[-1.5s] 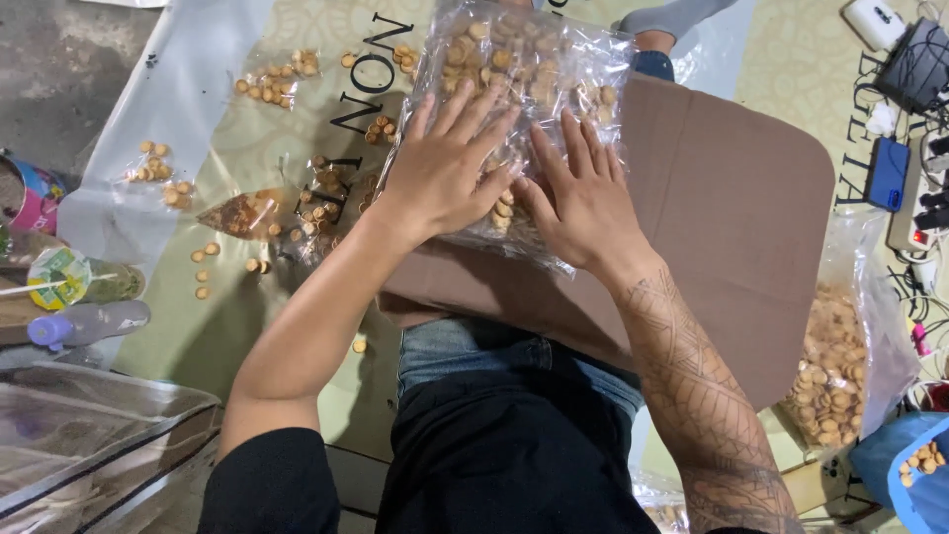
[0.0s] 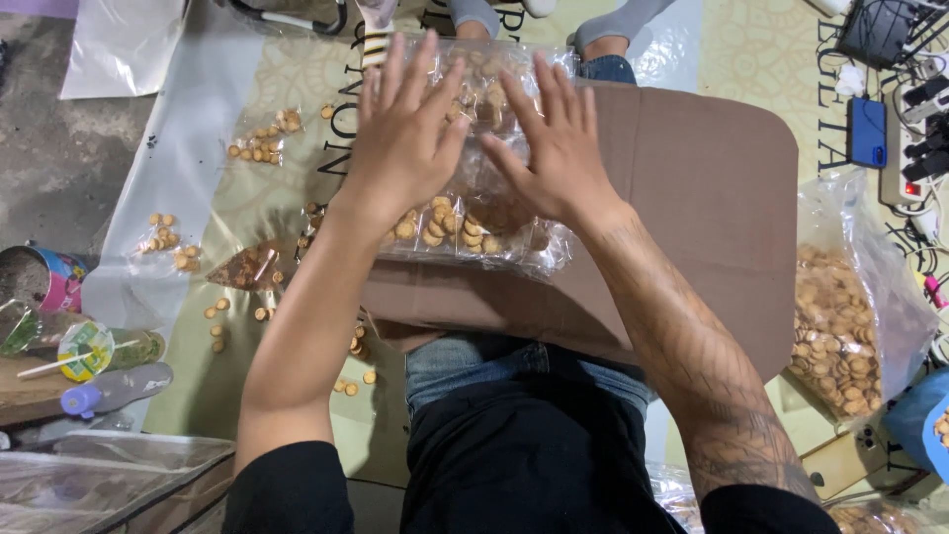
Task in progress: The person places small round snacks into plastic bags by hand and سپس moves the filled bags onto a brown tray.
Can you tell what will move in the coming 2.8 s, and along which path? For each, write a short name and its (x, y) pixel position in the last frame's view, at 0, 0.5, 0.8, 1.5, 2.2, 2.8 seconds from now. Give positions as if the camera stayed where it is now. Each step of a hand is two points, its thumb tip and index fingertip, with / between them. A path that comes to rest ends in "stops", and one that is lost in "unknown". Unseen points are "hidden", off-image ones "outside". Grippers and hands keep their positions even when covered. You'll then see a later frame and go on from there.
left hand: (460, 118)/(459, 61) (467, 104)/(461, 66) (466, 106)/(462, 68) (479, 92)/(468, 57) (477, 83)/(466, 27) (538, 274)/(529, 195)
right hand: (487, 137)/(500, 73) (474, 132)/(477, 78) (475, 133)/(479, 82) (491, 87)/(507, 53) (532, 107)/(545, 49) (588, 350)/(595, 295)

